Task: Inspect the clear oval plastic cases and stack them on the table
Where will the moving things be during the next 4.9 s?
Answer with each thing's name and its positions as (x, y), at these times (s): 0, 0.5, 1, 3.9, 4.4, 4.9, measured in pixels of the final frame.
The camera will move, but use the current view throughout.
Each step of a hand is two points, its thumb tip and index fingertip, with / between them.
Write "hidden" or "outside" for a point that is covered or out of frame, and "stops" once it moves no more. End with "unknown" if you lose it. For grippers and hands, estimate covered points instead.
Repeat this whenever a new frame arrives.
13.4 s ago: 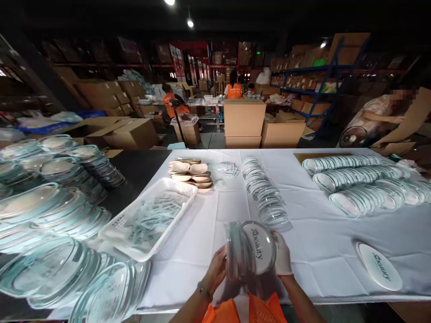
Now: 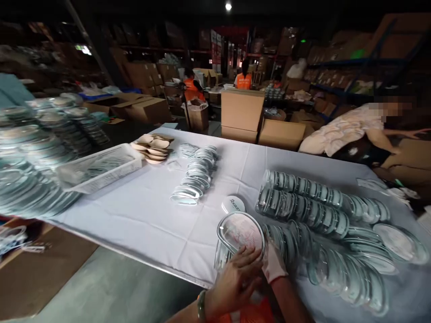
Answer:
long row of clear oval cases: (303, 253) (311, 256) (317, 259) (322, 262) stops
small bunch of clear oval cases: (240, 234) (316, 264) (429, 309) stops
small bunch of clear oval cases: hidden hidden hidden (231, 241) (250, 238) (231, 237)

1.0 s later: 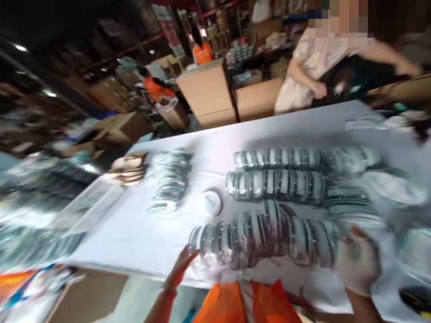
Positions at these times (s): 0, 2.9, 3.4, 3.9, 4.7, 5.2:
long row of clear oval cases: (266, 238) (253, 249) stops
small bunch of clear oval cases: hidden (171, 250) (175, 247) (166, 247) (131, 249) (112, 256)
small bunch of clear oval cases: hidden hidden hidden hidden (234, 226) (215, 240)
left hand: (197, 249)/(196, 246) (172, 251)/(182, 245) (196, 277)/(200, 253) (149, 249)/(183, 239) (144, 251)/(126, 248) (177, 246)/(195, 236)
right hand: (301, 233)/(302, 223) (191, 261)/(201, 234) (203, 238)/(202, 236) (200, 252)/(192, 242) (218, 243)/(221, 228) (211, 242)/(215, 224)

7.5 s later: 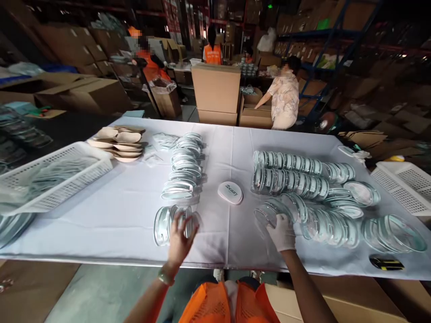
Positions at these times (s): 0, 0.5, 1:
clear oval case with logo: (265, 216) (252, 226) (228, 221)
clear oval case with logo: (275, 214) (260, 231) (257, 230)
left hand: (197, 224)/(194, 216) (257, 227)/(253, 211) (219, 219)/(213, 210)
right hand: (269, 223)/(272, 218) (265, 226)/(263, 217) (275, 230)/(279, 222)

